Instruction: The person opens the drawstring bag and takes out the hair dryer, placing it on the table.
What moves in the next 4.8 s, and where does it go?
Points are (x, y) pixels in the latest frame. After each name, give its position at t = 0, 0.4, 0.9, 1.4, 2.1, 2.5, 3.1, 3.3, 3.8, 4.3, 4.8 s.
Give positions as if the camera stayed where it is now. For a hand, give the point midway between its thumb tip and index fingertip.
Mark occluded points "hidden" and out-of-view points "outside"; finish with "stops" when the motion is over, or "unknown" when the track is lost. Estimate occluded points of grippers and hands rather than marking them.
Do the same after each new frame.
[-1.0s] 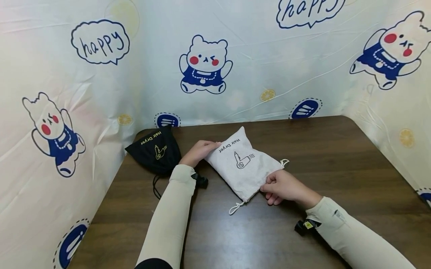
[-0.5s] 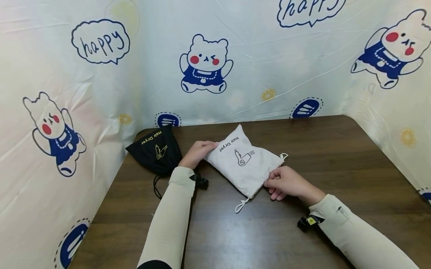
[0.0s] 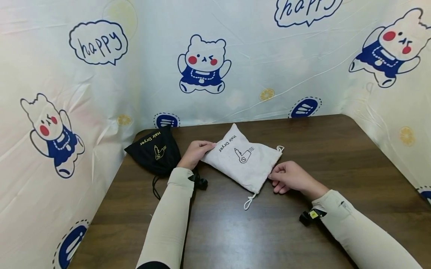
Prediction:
right hand: (264, 179) (268, 173) (272, 166) (275, 161) (278, 159) (279, 158) (281, 158) stops

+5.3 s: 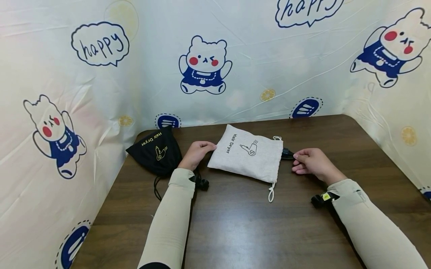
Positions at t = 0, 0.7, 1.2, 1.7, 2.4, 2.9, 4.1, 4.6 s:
right hand: (289, 157) (293, 156) (296, 155) (297, 152) (285, 152) (286, 150) stops

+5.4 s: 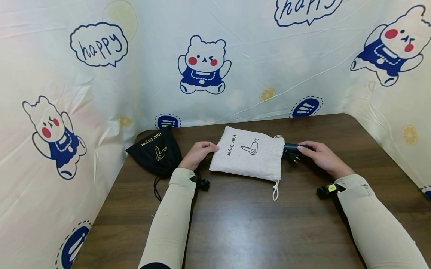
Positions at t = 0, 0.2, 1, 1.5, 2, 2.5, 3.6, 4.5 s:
right hand: (292, 147) (293, 147) (291, 149) (294, 147) (297, 144) (299, 144) (301, 143) (303, 143)

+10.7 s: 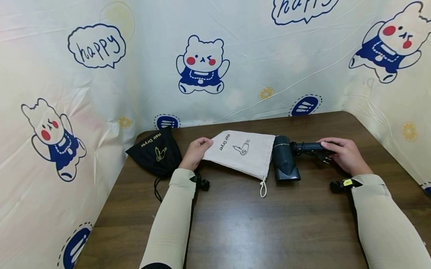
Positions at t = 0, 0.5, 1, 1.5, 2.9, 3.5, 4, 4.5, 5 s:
dark blue hair dryer: (294, 151) (297, 149) (301, 145) (307, 140) (326, 127) (338, 125) (341, 125) (346, 125) (346, 125)
right hand: (315, 142) (319, 141) (324, 140) (331, 137) (351, 131) (360, 132) unknown

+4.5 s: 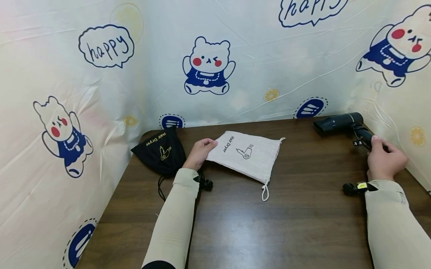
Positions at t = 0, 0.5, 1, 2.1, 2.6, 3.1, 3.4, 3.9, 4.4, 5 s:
white drawstring bag: (246, 155) (246, 155) (246, 154) (245, 154) (246, 154) (245, 154) (245, 155) (246, 154) (253, 156) (265, 157)
left hand: (211, 143) (211, 143) (211, 143) (211, 142) (211, 141) (227, 153) (231, 162) (233, 163) (239, 164) (250, 164)
right hand: (370, 136) (367, 140) (365, 143) (363, 144) (350, 133) (260, 156) (251, 162) (252, 166) (258, 168) (269, 172)

